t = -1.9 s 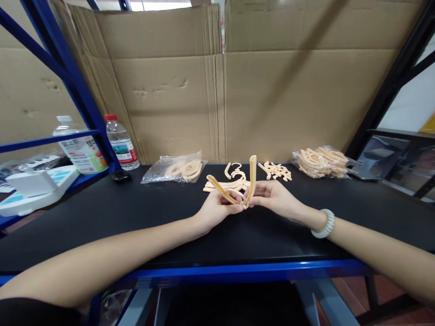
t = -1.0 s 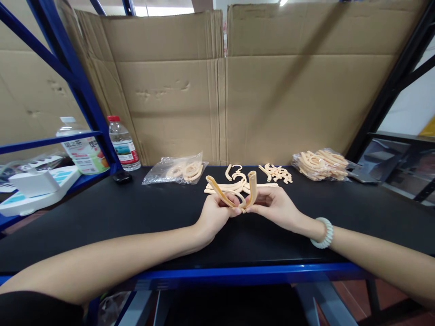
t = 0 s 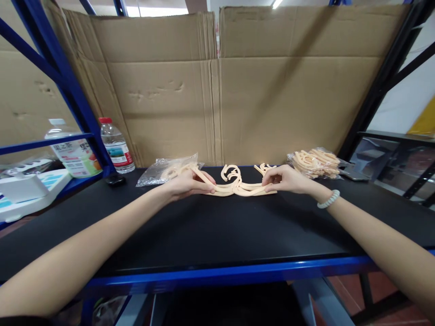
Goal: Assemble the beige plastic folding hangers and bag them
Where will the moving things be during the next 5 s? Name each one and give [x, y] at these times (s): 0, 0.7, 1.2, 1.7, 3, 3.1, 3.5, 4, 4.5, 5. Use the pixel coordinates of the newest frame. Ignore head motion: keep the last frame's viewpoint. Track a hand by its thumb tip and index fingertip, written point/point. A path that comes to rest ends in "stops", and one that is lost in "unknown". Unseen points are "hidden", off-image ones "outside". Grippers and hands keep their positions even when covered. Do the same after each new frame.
left hand: [215, 189]/[216, 185] [212, 200]/[215, 199] [213, 197]/[215, 198] [213, 195]/[216, 197] [218, 197]/[227, 191] stops
right hand: [264, 191]/[265, 188] [267, 195]/[268, 196] [268, 198]/[269, 198] [270, 195]/[271, 196] stops

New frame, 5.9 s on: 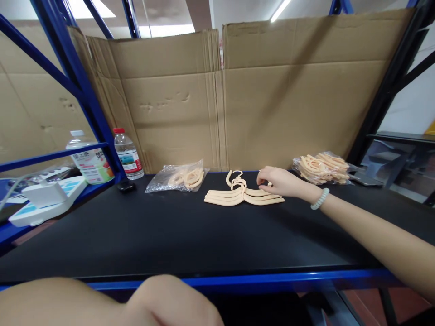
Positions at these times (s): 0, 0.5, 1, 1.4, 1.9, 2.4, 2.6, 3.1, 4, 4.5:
beige hanger arm: [228, 179] [228, 179] [228, 180] [221, 181] [213, 167] [226, 201] [226, 202] [225, 201] [225, 211] [226, 212]
beige hanger hook: [239, 172] [240, 171] [234, 172] [238, 164] [260, 174] [256, 188] [248, 178] [256, 188] [249, 189] [250, 190]
right hand: [261, 185]/[261, 186] [247, 172]/[242, 173] [238, 176]/[236, 178] [240, 166]/[239, 167] [263, 171]/[263, 171] [258, 184]/[253, 188] [253, 196]/[255, 194] [250, 199]/[250, 197] [248, 205]/[253, 207] [247, 206]/[254, 208]

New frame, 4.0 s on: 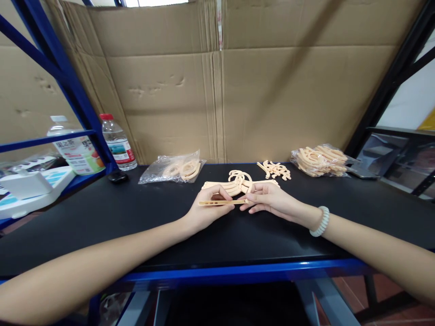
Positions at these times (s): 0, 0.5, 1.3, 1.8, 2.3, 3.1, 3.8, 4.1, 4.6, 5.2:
beige hanger arm: [222, 203] [223, 204] [221, 197] [218, 189] [215, 186] [213, 186] [213, 187] [213, 188] [217, 194] [215, 188]
beige hanger hook: [248, 180] [248, 181] [250, 178] [244, 182] [231, 174] [229, 174] [229, 174] [228, 180] [232, 191] [231, 179]
beige hanger arm: [263, 168] [263, 168] [263, 168] [263, 168] [264, 168] [253, 167] [243, 168] [248, 172] [245, 180] [243, 176]
left hand: [236, 206]/[229, 204] [237, 208]/[230, 206] [239, 204]/[228, 200] [247, 204]/[237, 197] [242, 198]/[238, 199] [240, 198]/[236, 197] [240, 200]/[235, 197] [242, 204]/[234, 199] [244, 210]/[238, 204] [243, 204]/[236, 200]
right hand: [246, 197]/[251, 199] [245, 198]/[252, 201] [244, 196]/[249, 195] [239, 198]/[242, 199] [271, 167]/[268, 168] [265, 162]/[262, 160] [249, 188]/[249, 179] [245, 195]/[244, 190] [242, 204]/[240, 200] [239, 202]/[242, 198]

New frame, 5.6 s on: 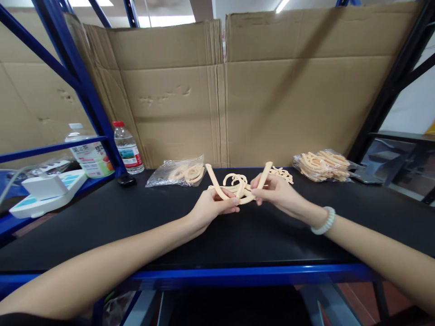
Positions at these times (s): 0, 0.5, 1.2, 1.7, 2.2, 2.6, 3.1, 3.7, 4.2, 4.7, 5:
beige folding hanger: [244, 194] [244, 194] [244, 194] [244, 194] [242, 191] [240, 184] [236, 184] [242, 184] stops
beige hanger arm: [218, 188] [223, 196] [225, 203] [226, 203] [228, 202] [229, 190] [227, 189] [223, 190] stops
beige hanger hook: [235, 177] [254, 175] [248, 176] [243, 181] [245, 186] [243, 178] stops
beige hanger arm: [262, 182] [263, 198] [262, 202] [262, 203] [258, 204] [253, 192] [256, 193] [261, 194] stops
beige folding hanger: [244, 190] [244, 190] [244, 190] [244, 190] [242, 188] [240, 180] stops
beige folding hanger: [244, 186] [244, 186] [244, 186] [244, 186] [241, 184] [239, 177] stops
pale green coil bracelet: hidden hidden hidden hidden hidden hidden hidden [285, 311] outside [369, 206] [374, 164]
left hand: [243, 202]/[235, 201] [224, 191]/[219, 188] [218, 201]/[217, 203] [216, 200]/[217, 201] [238, 218]/[231, 195] [236, 203]/[229, 184] [233, 198]/[230, 179] [278, 305]/[290, 303] [268, 316]/[245, 314] [265, 301]/[298, 291] [265, 288]/[294, 285]
right hand: [247, 198]/[250, 193] [276, 199]/[278, 195] [270, 202]/[273, 203] [274, 199]/[272, 202] [248, 213]/[250, 188] [244, 197]/[247, 181] [247, 201]/[234, 193] outside outside [387, 210]/[382, 212] [380, 168]/[380, 164]

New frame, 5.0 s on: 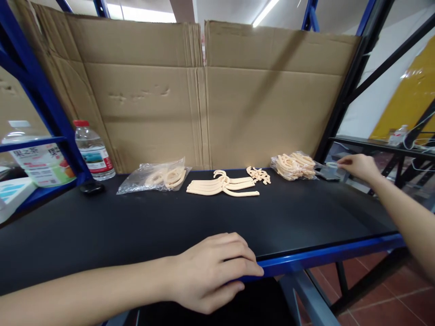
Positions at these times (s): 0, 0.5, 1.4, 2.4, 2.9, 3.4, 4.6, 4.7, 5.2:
beige hanger hook: [222, 177] [222, 177] [222, 178] [221, 176] [221, 176] [220, 176] [217, 163] stops
beige hanger arm: [241, 194] [241, 194] [232, 192] [240, 189] [240, 189] [240, 189] [237, 193] stops
beige hanger end piece: hidden hidden hidden hidden [257, 176] [258, 173] [243, 170] [249, 169] [261, 176]
pale green coil bracelet: [333, 164] [320, 173] stops
left hand: [244, 285]/[269, 277] [244, 280]/[268, 277] [215, 194]/[214, 182] [204, 197]/[209, 188] [204, 196]/[208, 190] [205, 194]/[209, 192] [202, 194]/[206, 190] stops
right hand: [339, 168]/[338, 164] [343, 168]/[335, 166] [224, 197]/[224, 179] [260, 171]/[257, 171] [255, 175]/[248, 175] [255, 170]/[251, 171] [251, 180]/[250, 178] [250, 181]/[250, 182] [249, 182]/[252, 184]

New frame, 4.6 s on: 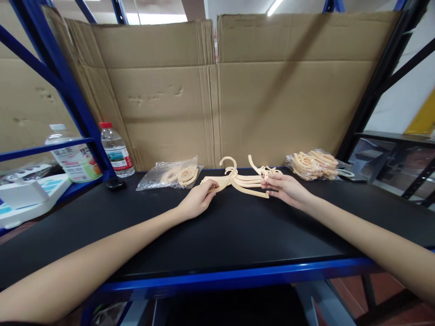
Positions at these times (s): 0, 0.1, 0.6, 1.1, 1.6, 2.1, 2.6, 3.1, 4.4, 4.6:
beige hanger arm: [217, 187] [217, 187] [217, 186] [216, 188] [216, 189] [215, 188] [215, 188] [215, 191] [217, 203] [217, 203]
beige hanger hook: [230, 161] [230, 161] [228, 160] [226, 162] [227, 163] [225, 159] [224, 159] [228, 164] [233, 189] [233, 189]
beige hanger arm: [249, 192] [249, 192] [248, 189] [246, 190] [247, 190] [246, 187] [247, 185] [248, 192] [254, 204] [254, 204]
beige hanger end piece: [257, 168] [263, 168] [276, 175] [272, 180] [270, 181] [271, 175] [277, 169] [277, 190] [285, 203] [285, 203]
left hand: [214, 192]/[218, 189] [214, 192]/[219, 189] [214, 192]/[218, 189] [213, 192]/[216, 192] [213, 193]/[217, 192] [212, 192]/[216, 190] [212, 192]/[218, 190] [214, 192]/[213, 193] [222, 196]/[223, 182] [224, 193]/[223, 180]
right hand: [265, 179]/[264, 177] [264, 180]/[264, 181] [263, 181]/[266, 183] [264, 187]/[267, 188] [262, 188]/[268, 189] [261, 186]/[267, 186] [269, 176]/[270, 173] [284, 191]/[283, 189] [251, 200]/[248, 182] [248, 192]/[247, 178]

